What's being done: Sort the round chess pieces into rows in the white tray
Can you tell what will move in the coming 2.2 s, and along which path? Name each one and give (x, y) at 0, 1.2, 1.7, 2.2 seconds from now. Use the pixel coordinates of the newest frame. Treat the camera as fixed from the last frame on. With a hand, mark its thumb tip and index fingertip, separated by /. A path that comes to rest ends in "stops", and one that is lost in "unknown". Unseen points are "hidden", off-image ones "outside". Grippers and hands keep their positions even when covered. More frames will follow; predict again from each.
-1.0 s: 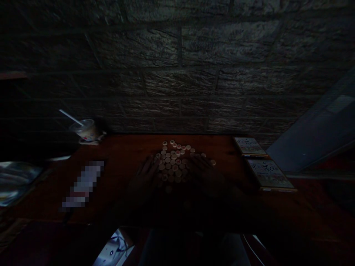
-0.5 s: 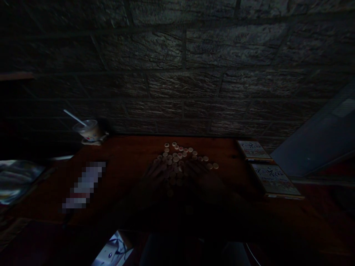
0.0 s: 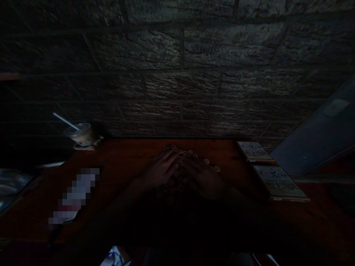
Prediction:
left hand: (178, 165)/(181, 152) (174, 169)/(178, 166) (175, 171)/(178, 169) (171, 169)/(178, 166)
right hand: (187, 179)/(181, 163) (195, 174)/(189, 163) (196, 174)/(188, 164) (194, 183)/(183, 170)

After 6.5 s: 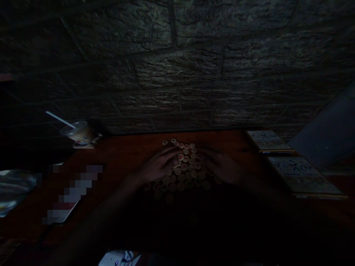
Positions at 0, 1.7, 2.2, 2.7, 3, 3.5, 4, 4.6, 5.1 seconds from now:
white cardboard tray: hidden hidden (258, 191) (275, 193) (260, 209) (257, 208) (257, 209) (271, 219) (224, 215)
printed chess box lid: (303, 176) (278, 165) (275, 177) (352, 165) outside outside (300, 178) (306, 179) (306, 179)
pile of round wooden chess pieces: (181, 169) (177, 176) stops
left hand: (177, 161)/(183, 151) (254, 193)/(255, 189) (246, 167)/(273, 172) (255, 181)/(261, 178) (242, 195)/(245, 191) (241, 200)/(246, 191) (240, 198)/(255, 197) (244, 202)/(249, 196) (146, 217)/(151, 202)
right hand: (202, 159)/(194, 149) (269, 175)/(278, 154) (268, 189)/(272, 162) outside/(345, 155) outside outside/(346, 168) (311, 174)/(299, 161) (302, 216)/(280, 192) (247, 222)/(230, 205)

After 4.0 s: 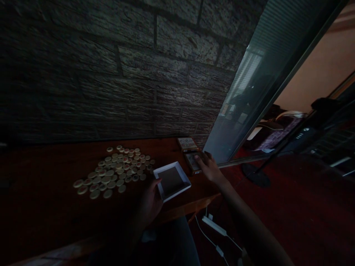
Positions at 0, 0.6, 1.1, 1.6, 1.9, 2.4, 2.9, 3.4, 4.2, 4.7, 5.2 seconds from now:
white cardboard tray: (171, 182) (178, 185) (154, 194) (153, 197) stops
pile of round wooden chess pieces: (115, 171) (115, 171) (115, 171) (113, 167) (117, 164) (124, 160) (127, 159) (125, 159) (127, 158) stops
left hand: (163, 178)/(172, 175) (165, 180)/(170, 177) (78, 209)/(87, 199) (127, 186)/(119, 163) (130, 179)/(124, 159) (133, 176)/(128, 154) (131, 174)/(126, 153) (110, 155)/(106, 147) (132, 175)/(130, 152) (129, 170)/(127, 150) (124, 166)/(124, 149)
right hand: (196, 157)/(196, 152) (189, 178)/(186, 170) (166, 192)/(159, 187) (136, 178)/(133, 160) (133, 175)/(130, 161) (135, 181)/(129, 158) (142, 176)/(138, 151) (144, 171)/(143, 150) (141, 172)/(139, 152) (144, 167)/(144, 148) (148, 155)/(149, 145)

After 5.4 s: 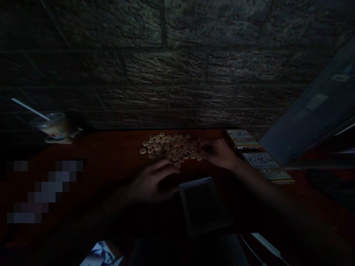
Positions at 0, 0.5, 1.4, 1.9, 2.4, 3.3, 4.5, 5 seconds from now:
white cardboard tray: (204, 205) (195, 195) (187, 192) stops
round wooden chess piece: hidden hidden hidden hidden (187, 160) (175, 168) (182, 168) (179, 173)
left hand: (177, 186)/(181, 173) (176, 196)/(182, 191) (167, 150)/(168, 156) (168, 150)/(169, 156) (167, 155)/(169, 160) (165, 166)/(165, 170) (179, 168)/(181, 166) (170, 172)/(173, 171)
right hand: (197, 150)/(198, 153) (198, 177)/(200, 177) (181, 161)/(182, 162) (181, 162)/(183, 162) (190, 166)/(186, 160) (182, 181)/(173, 177) (183, 176)/(178, 166) (184, 178)/(173, 168)

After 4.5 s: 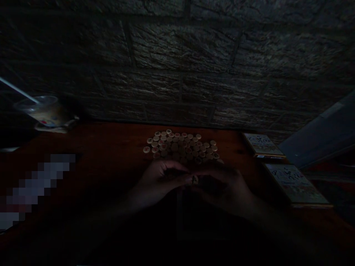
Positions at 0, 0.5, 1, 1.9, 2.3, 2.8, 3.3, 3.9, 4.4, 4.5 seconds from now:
round wooden chess piece: (195, 180) (190, 185) hidden hidden hidden (182, 187) stops
left hand: (192, 179)/(192, 175) (177, 180)/(181, 179) (177, 179)/(182, 184) (178, 180)/(183, 184) (178, 181)/(183, 185) (174, 169)/(177, 174) (170, 160)/(171, 164) (172, 163)/(174, 165) stops
right hand: (196, 189)/(191, 177) (196, 191)/(184, 179) (187, 192)/(176, 183) (190, 192)/(182, 195) (190, 192)/(184, 194) (197, 185)/(193, 185) (217, 150)/(212, 150) (211, 155)/(207, 150) (210, 157)/(205, 153) (209, 157)/(205, 154)

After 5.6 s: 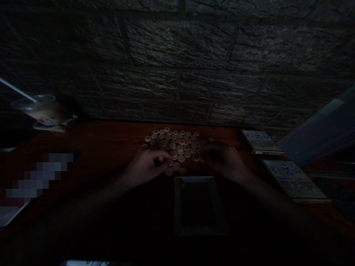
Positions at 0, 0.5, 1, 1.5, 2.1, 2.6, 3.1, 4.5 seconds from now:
left hand: (171, 161)/(173, 164) (170, 161)/(172, 163) (169, 161)/(172, 162) (169, 161)/(172, 163) (170, 163)/(172, 163) (170, 163)/(173, 164) (170, 162)/(173, 163) (173, 171)/(177, 170)
right hand: (205, 157)/(201, 153) (206, 162)/(200, 156) (205, 160)/(201, 159) (204, 160)/(199, 158) (207, 155)/(198, 151) (205, 157)/(198, 153) (203, 154)/(200, 155) (218, 147)/(210, 151)

